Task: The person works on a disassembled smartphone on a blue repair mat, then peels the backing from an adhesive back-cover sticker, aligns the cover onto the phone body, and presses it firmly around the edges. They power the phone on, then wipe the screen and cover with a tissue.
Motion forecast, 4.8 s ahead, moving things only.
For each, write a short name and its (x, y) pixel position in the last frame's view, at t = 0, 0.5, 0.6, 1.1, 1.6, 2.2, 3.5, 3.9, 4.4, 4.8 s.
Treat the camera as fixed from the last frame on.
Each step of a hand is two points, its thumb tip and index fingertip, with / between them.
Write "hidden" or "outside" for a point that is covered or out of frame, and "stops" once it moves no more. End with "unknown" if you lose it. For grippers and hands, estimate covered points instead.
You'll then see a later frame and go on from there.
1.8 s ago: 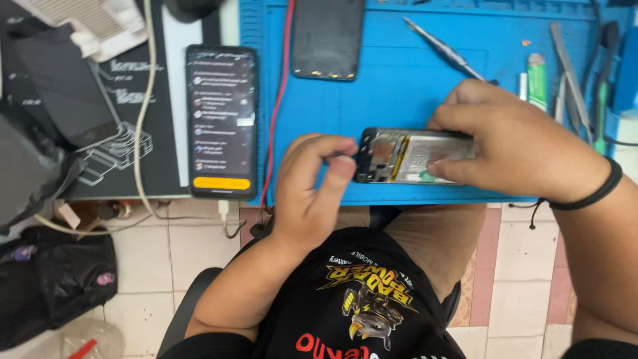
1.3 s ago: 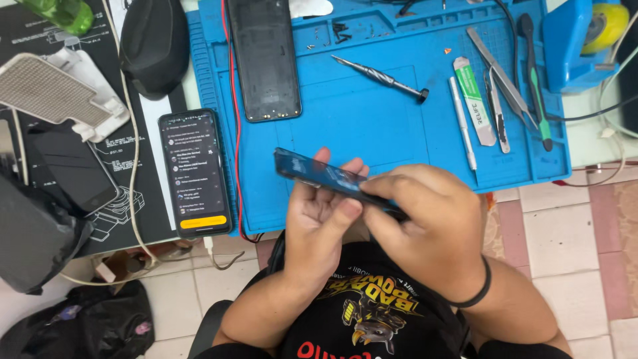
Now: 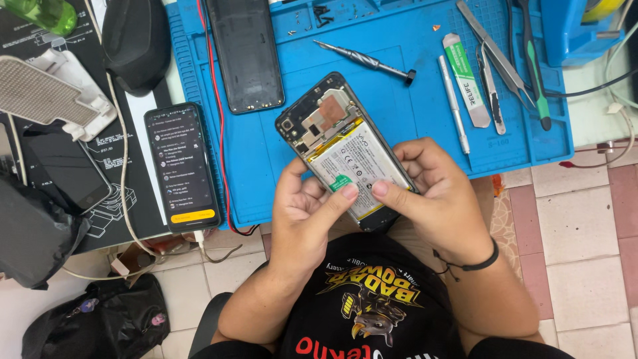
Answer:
opened smartphone with Meetoo screen film: (347, 153) (347, 171) (332, 159) (421, 167) stops
left hand: (352, 191)/(329, 148) (323, 198)/(291, 177) (320, 204)/(293, 186) (297, 230)/(293, 226) (308, 219)/(308, 223) (458, 147)/(443, 98) (535, 63)/outside (532, 68)/outside (532, 69)/outside (529, 69)/outside
right hand: (378, 185)/(389, 156) (393, 149)/(384, 117) (383, 146)/(374, 118) (462, 105)/(479, 109) outside (562, 55)/(618, 36) (560, 29)/(564, 50) (543, 43)/(556, 56) (563, 28)/(559, 52) (556, 30)/(552, 50)

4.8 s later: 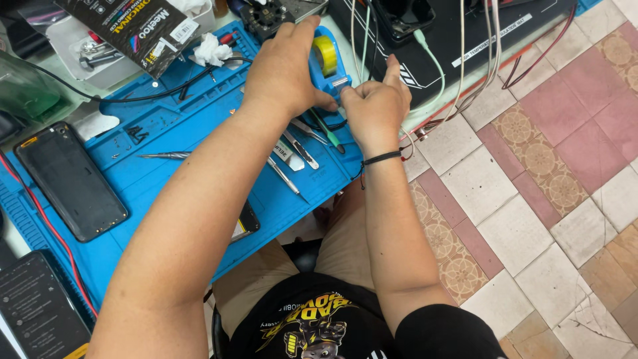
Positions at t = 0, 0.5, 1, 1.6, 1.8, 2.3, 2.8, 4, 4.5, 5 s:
small piece of clear tape: hidden (344, 96) (340, 109) (349, 150) (306, 180) (270, 207) (268, 197) hidden hidden hidden
left hand: (335, 112)/(321, 3) (337, 111)/(323, 9) (332, 111)/(325, 12) (331, 148)/(333, 96) (302, 172)/(312, 124) (255, 201)/(254, 148) (246, 221)/(242, 206) (251, 228)/(246, 203) (250, 227)/(242, 206) (309, 321)/(307, 301)
right hand: (340, 82)/(347, 93) (339, 79)/(344, 99) (339, 92)/(346, 108) (351, 160)/(348, 157) (314, 183)/(311, 177) (281, 208)/(284, 177) (280, 193)/(289, 172) (253, 257)/(258, 199) (270, 251)/(268, 202) (177, 186)/(182, 176)

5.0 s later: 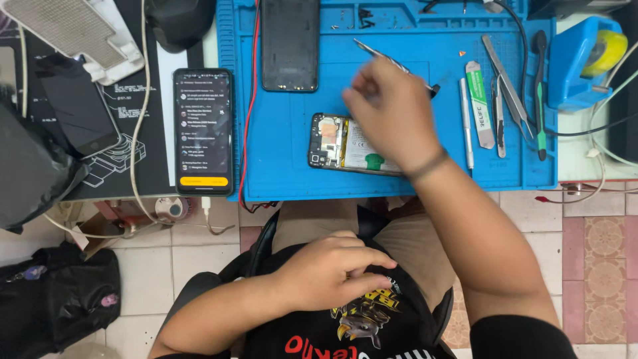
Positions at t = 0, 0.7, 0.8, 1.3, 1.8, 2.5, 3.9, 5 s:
dark phone back cover: (290, 37) (327, 101) (330, 134) (334, 162) (354, 167) (362, 171) (378, 184) (379, 186)
left hand: (387, 283)/(392, 265) (302, 191)/(313, 142) (317, 188)/(329, 136) (360, 212)/(356, 167) (382, 239)/(367, 169) (394, 244)/(375, 166) (407, 262)/(372, 165) (411, 265)/(373, 168)
right hand: (344, 89)/(354, 83) (377, 138)/(377, 122) (380, 163)/(379, 146) (376, 192)/(383, 178) (378, 173)/(384, 152) (384, 182)/(391, 159) (394, 182)/(395, 171) (394, 180)/(396, 171)

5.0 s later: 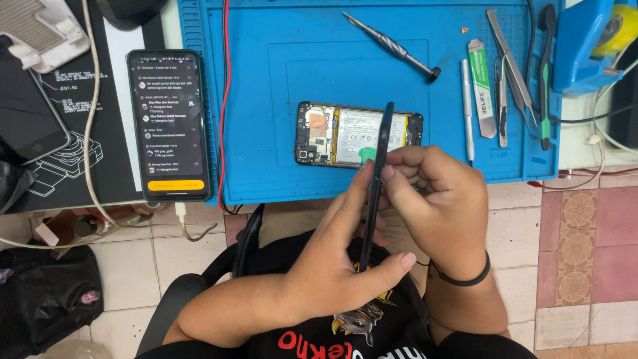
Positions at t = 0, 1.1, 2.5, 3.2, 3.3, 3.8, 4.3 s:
opened smartphone with Meetoo screen film: (359, 137) (359, 137) (421, 190) (386, 141) (382, 143) (373, 163) (365, 181)
dark phone back cover: (376, 186) (370, 189) (270, 159) (334, 146) (338, 146) (360, 158) hidden
left hand: (408, 264)/(366, 159) (400, 265)/(358, 164) (304, 215)/(303, 165) (375, 211)/(334, 128) (386, 221)/(332, 124) (401, 260)/(348, 130) (363, 228)/(368, 183)
right hand: (388, 170)/(390, 161) (388, 157)/(396, 132) (424, 211)/(436, 211) (388, 170)/(404, 151) (389, 165)/(401, 148) (368, 203)/(374, 159) (391, 187)/(393, 173)

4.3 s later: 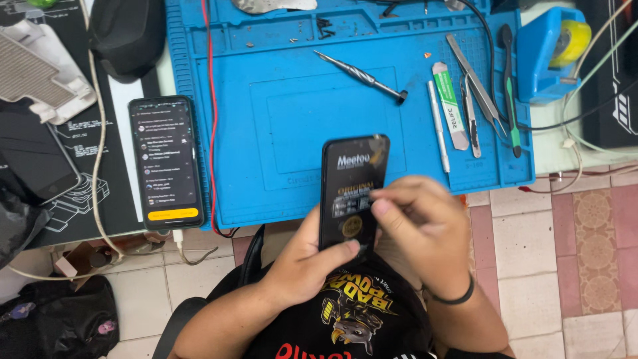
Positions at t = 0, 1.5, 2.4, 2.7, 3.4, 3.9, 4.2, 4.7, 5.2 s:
opened smartphone with Meetoo screen film: (352, 199) (362, 305) (351, 251) (348, 244) (348, 238) (348, 240) (348, 242) (350, 226) (339, 212)
left hand: (355, 244)/(359, 201) (365, 297)/(366, 276) (347, 240)/(346, 210) (345, 229)/(344, 199) (351, 233)/(345, 203) (351, 236)/(344, 206) (354, 239)/(345, 209) (350, 216)/(341, 186) (341, 200)/(333, 176)
right hand: (379, 204)/(379, 190) (375, 284)/(377, 265) (357, 268)/(388, 258) (363, 256)/(388, 247) (389, 259)/(392, 251) (389, 259)/(390, 251) (390, 257)/(393, 251) (393, 250)/(388, 239) (357, 263)/(394, 274)

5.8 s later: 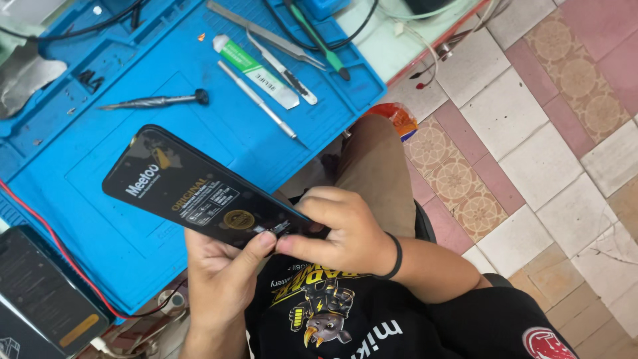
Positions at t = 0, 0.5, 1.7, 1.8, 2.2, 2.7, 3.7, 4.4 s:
opened smartphone with Meetoo screen film: (211, 199) (254, 187) (205, 213) (208, 220) (195, 223) (199, 201) (189, 200) (141, 181)
left hand: (270, 236)/(234, 196) (231, 215)/(206, 191) (205, 197)/(187, 181) (209, 207)/(193, 192) (183, 199)/(174, 180) (163, 176)/(160, 162) (217, 221)/(203, 190) (163, 190)/(136, 161)
right hand: (286, 243)/(295, 225) (284, 184)/(292, 159) (211, 211)/(237, 180) (211, 218)/(252, 192) (215, 228)/(257, 210) (241, 209)/(283, 200) (423, 82)/(424, 79) outside

